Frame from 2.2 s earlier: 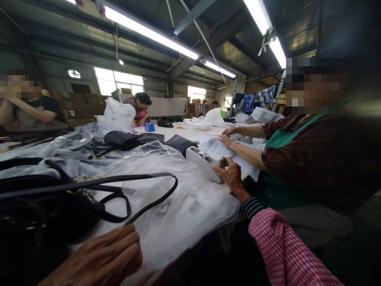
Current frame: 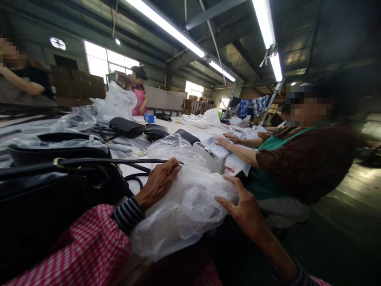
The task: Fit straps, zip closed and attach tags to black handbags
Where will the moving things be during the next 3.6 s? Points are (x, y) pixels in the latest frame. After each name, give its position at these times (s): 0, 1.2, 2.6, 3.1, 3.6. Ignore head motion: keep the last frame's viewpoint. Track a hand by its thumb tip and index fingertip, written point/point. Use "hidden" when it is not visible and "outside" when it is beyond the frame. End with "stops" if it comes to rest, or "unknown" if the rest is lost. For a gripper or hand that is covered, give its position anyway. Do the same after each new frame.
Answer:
translucent plastic bag of white wrappers: (182, 199) (193, 194) (210, 207) (216, 193) (228, 194)
left hand: (181, 166)/(176, 173) (170, 159)/(177, 157) (213, 226)/(214, 208) (195, 198)/(198, 182) (207, 195)/(212, 177)
right hand: (218, 194)/(223, 179) (238, 172)/(235, 168) unknown

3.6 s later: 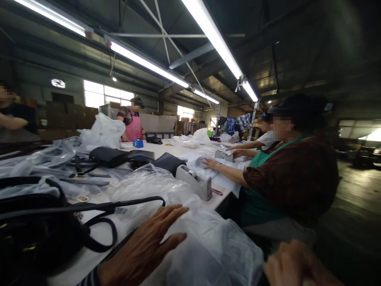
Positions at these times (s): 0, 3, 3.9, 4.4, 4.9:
black handbag with long strap and gold clasp: (30, 238) (30, 238) outside outside outside
right hand: (263, 243)/(254, 234) (20, 271)/(17, 237) outside unknown

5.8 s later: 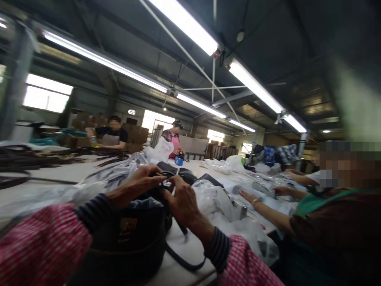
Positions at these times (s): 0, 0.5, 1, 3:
black handbag with long strap and gold clasp: (122, 242) (127, 235) (136, 245) (130, 241)
right hand: (162, 192)/(165, 187) (171, 196)/(173, 201) (185, 228)/(188, 237) (221, 218)/(226, 222)

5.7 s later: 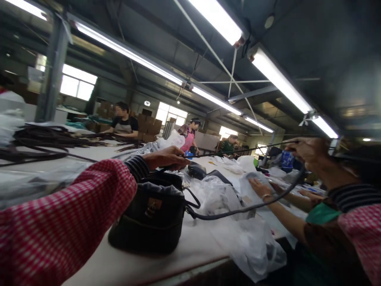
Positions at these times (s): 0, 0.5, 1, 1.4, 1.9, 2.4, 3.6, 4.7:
black handbag with long strap and gold clasp: (149, 217) (150, 221) (149, 218) (142, 221) (141, 222) (148, 216) (147, 216) (147, 212)
left hand: (193, 164)/(181, 168) (134, 111)/(133, 120) (85, 127)/(92, 133) (127, 123)/(116, 127) (158, 128)/(151, 135) (146, 134)/(140, 140) (171, 130)/(168, 133) (150, 168)/(151, 165)
right hand: (284, 142)/(286, 142) (200, 188)/(200, 188) (190, 183)/(190, 187) (191, 155)/(192, 156) (150, 133)/(153, 135) (184, 161)/(185, 161) (139, 158)/(144, 156) (147, 159)/(149, 157)

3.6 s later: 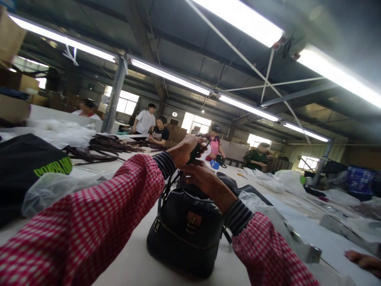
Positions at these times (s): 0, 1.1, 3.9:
left hand: (207, 139)/(205, 142) (188, 178)/(188, 175) (188, 174)/(191, 182)
right hand: (179, 167)/(182, 164) (185, 168)/(186, 166) (193, 170)/(196, 170)

